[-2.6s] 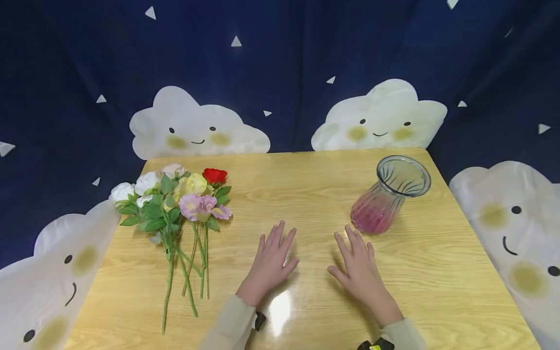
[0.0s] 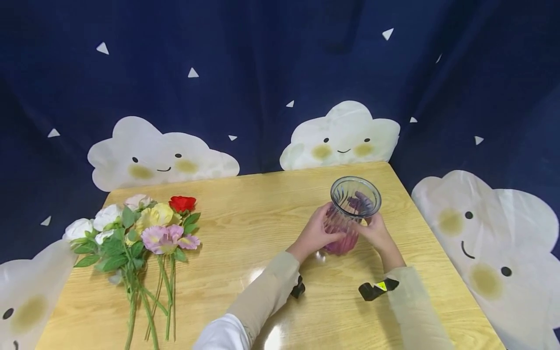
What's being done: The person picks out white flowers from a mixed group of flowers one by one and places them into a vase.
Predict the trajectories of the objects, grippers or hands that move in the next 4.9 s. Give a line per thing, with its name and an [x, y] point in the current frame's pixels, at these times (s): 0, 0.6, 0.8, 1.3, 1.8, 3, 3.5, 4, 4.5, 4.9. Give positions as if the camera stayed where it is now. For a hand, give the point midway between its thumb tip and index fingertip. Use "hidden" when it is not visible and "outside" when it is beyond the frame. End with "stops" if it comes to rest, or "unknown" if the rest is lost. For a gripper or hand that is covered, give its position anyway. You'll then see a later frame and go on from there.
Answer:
pink and gray glass vase: [347, 218] [314, 228] [303, 231] [277, 237] stops
left hand: [344, 217] [311, 229] [299, 233] [276, 240] [271, 242] [148, 267] [127, 288] [127, 311] [137, 308] [137, 310]
right hand: [355, 209] [321, 220] [309, 222] [283, 228] stops

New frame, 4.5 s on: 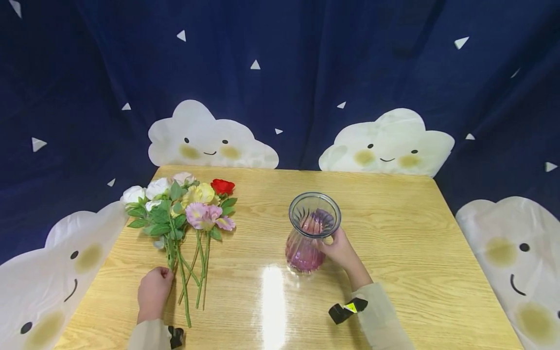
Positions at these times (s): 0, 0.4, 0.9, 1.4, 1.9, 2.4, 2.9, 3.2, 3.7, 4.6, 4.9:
white flower spray with two blooms and a bud: [167, 239] [167, 238] [167, 233] [176, 218] [186, 208] [201, 190] [213, 185] [218, 194] [209, 182] [218, 135] [191, 133]
single white rose: [170, 219] [170, 219] [169, 211] [169, 194] [183, 179] [194, 168] [200, 169] [213, 172] [208, 160] [202, 101] [187, 98]
single white rose: [161, 226] [161, 226] [162, 221] [163, 201] [177, 187] [194, 181] [216, 184] [223, 184] [198, 166] [232, 190] [226, 194]
left hand: [172, 276] [173, 277] [171, 270] [177, 258] [183, 246] [195, 232] [206, 230] [198, 232] [191, 225] [190, 191] [158, 185]

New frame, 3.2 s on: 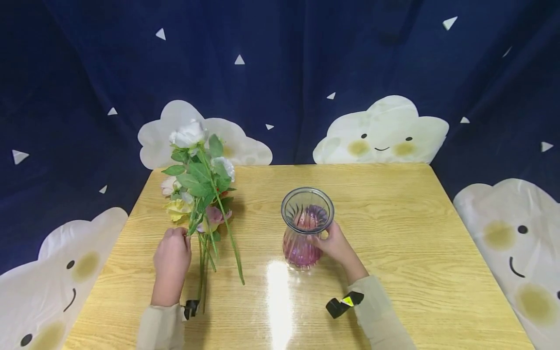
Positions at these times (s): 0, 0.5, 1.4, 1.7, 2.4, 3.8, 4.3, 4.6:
white flower spray with two blooms and a bud: [203, 196] [192, 185] [195, 136] [168, 136] [141, 116] [294, 93] [308, 88] [305, 88]
single white rose: [201, 173] [195, 162] [181, 102] [164, 100] [235, 221] stops
single white rose: [212, 185] [184, 169] [218, 192] [211, 197] [215, 237] stops
left hand: [191, 234] [183, 228] [178, 194] [144, 190] [139, 178] [296, 162] [303, 159] [313, 163]

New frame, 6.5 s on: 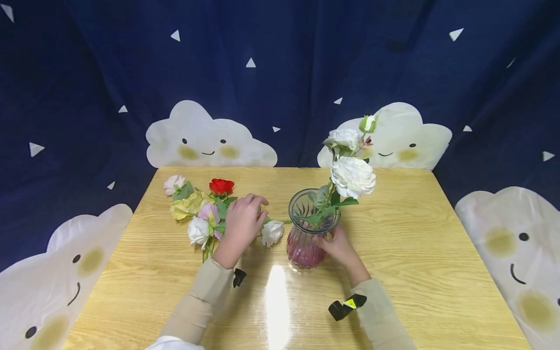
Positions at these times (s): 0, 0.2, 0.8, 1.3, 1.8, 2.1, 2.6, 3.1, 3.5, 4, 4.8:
single white rose: [264, 229] [264, 229] [264, 229] [264, 229] [264, 229] [264, 229] [247, 218] [245, 220] [249, 212] [237, 177] [247, 150]
left hand: [270, 208] [257, 209] [236, 214] [233, 228] [234, 229] [236, 223] [243, 206] [243, 215] [244, 210] [237, 181] [247, 153]

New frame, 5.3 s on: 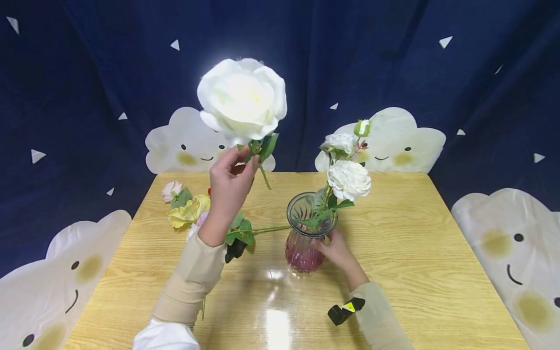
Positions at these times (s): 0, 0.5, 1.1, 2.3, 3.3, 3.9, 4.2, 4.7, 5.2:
single white rose: [253, 142] [235, 139] [261, 148] [309, 184] stops
single white rose: [235, 233] [235, 233] [235, 233] [235, 233] [231, 233] [230, 237] [224, 243] [204, 245] [198, 238]
left hand: [260, 155] [261, 158] [281, 166] [284, 199] [259, 232] [258, 236] [257, 240] [231, 239] [226, 231]

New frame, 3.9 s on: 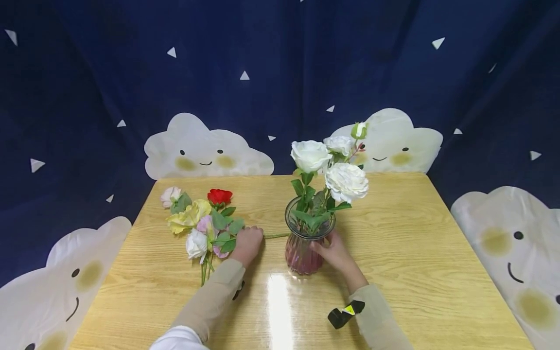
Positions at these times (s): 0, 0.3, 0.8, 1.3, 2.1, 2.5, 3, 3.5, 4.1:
single white rose: [230, 241] [224, 247] [204, 250] [198, 243] [222, 250] [207, 248] [194, 248] [189, 251] [186, 199]
left hand: [258, 239] [257, 243] [231, 242] [226, 235] [237, 265] [216, 261] [204, 256] [192, 283] [194, 231]

